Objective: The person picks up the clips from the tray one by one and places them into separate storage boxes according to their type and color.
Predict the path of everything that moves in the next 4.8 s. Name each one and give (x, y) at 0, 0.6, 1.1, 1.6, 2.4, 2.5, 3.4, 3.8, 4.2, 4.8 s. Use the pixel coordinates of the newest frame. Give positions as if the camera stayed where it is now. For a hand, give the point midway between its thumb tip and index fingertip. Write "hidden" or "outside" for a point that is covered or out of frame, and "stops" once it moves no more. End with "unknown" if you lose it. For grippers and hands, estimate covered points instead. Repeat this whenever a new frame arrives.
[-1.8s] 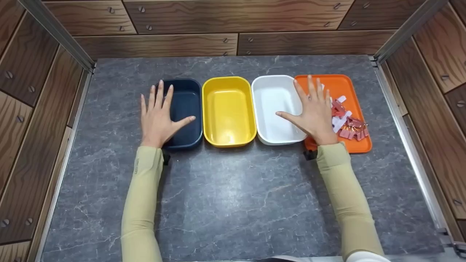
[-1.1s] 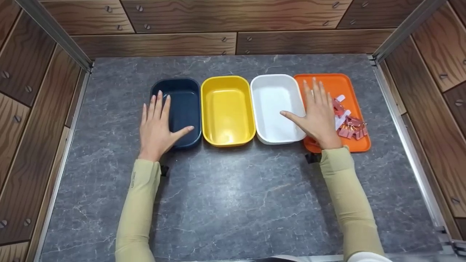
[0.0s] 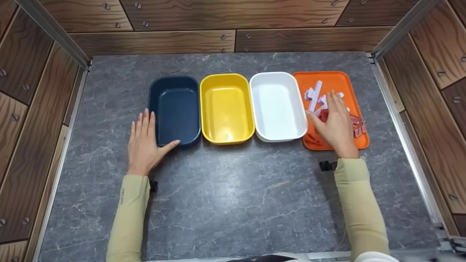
red clothespin: (312, 140) (312, 140) (312, 140) (312, 140) (312, 138) (311, 138) (323, 130) (328, 123) (327, 119) (313, 118)
right hand: (322, 108) (325, 119) (322, 133) (320, 141) (320, 142) (320, 142) (329, 133) (334, 128) (332, 123) (318, 122)

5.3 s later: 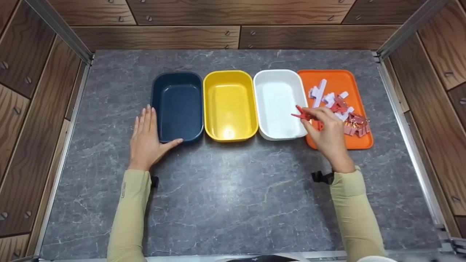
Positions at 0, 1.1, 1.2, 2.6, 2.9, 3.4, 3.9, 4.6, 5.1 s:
red clothespin: (302, 114) (246, 107) (244, 107) (189, 112) (181, 111) (181, 122) stops
right hand: (307, 119) (253, 112) (251, 112) (196, 118) (190, 117) (187, 114) (187, 110) (193, 97) (209, 87)

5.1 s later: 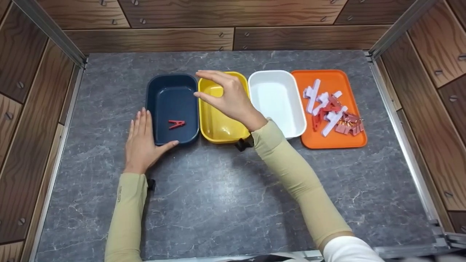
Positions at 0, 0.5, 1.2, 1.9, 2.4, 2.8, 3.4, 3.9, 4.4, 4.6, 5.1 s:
right hand: (204, 89) (224, 82) (250, 78) (282, 77) (301, 80) (314, 83) (331, 88) (340, 95) (341, 103) (339, 106) (334, 111)

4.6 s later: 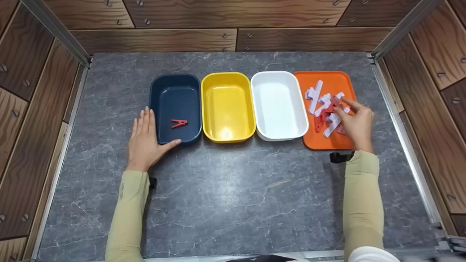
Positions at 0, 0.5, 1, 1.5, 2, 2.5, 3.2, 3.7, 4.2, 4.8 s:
red clothespin: (330, 111) (330, 111) (330, 111) (329, 110) (329, 109) (333, 105) (331, 102) (326, 100) (312, 97) (294, 98)
right hand: (341, 107) (336, 112) (335, 113) (334, 113) (334, 112) (334, 108) (332, 105) (327, 103) (314, 101) (296, 102)

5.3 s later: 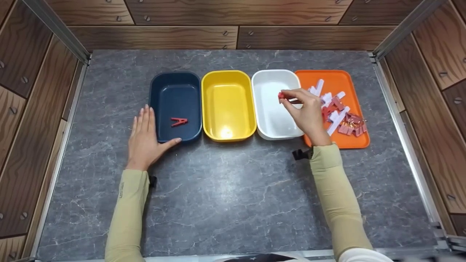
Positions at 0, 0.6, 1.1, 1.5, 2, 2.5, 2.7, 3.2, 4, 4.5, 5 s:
red clothespin: (283, 96) (275, 96) (264, 97) (254, 98) (239, 98) (226, 100) (221, 101) (204, 102) (183, 102) (179, 104) (187, 115)
right hand: (286, 101) (277, 102) (266, 103) (257, 104) (244, 104) (231, 106) (227, 107) (210, 109) (190, 109) (187, 110) (186, 104)

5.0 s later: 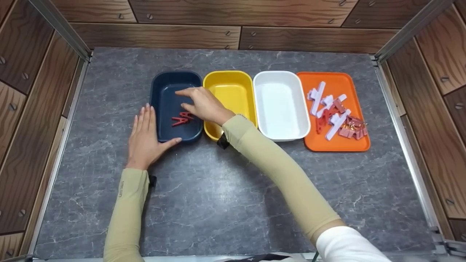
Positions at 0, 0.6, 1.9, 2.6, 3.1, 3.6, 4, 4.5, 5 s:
right hand: (187, 104) (192, 100) (230, 87) (258, 82) (279, 77) (297, 76) (310, 79) (327, 82) (337, 89)

